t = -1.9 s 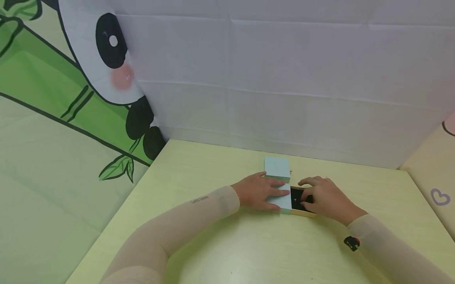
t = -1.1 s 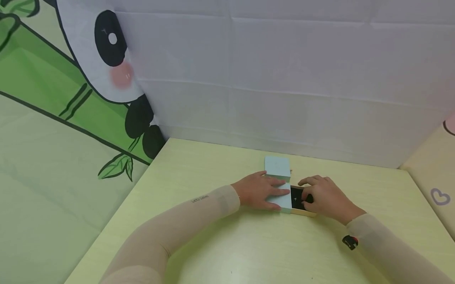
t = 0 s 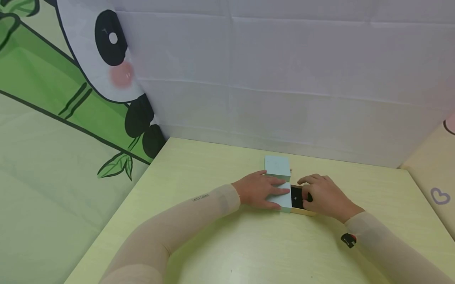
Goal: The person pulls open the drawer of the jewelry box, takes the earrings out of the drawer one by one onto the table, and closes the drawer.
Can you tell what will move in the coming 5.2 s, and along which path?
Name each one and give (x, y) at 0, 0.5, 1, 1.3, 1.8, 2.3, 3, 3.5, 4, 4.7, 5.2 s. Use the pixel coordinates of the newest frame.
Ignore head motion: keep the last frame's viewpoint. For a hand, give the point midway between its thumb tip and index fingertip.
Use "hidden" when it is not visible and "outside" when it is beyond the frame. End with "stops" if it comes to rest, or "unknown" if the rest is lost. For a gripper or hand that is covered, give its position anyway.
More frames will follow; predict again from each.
tiny stud earring: hidden hidden hidden hidden (308, 195) (325, 192) (339, 199) (338, 202) (338, 202) hidden hidden
right hand: (299, 202) (299, 201) (299, 202) (300, 202) (304, 199) (319, 194) (333, 201) (333, 205) (333, 205) (329, 203) (312, 196)

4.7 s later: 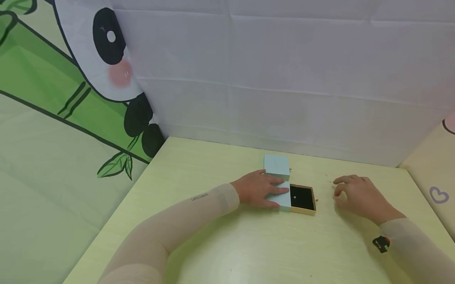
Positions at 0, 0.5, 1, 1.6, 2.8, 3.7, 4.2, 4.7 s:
tiny stud earring: (294, 197) (294, 197) (294, 197) (295, 195) (299, 193) (322, 190) (331, 196) (338, 197)
right hand: (329, 199) (312, 192) (290, 194) (289, 198) (294, 195) (316, 193) (326, 197) (333, 199)

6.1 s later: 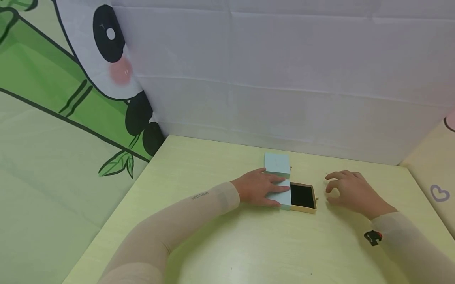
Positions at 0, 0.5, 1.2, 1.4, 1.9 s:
right hand: (320, 198) (310, 203) (302, 201) (296, 199) (285, 196)

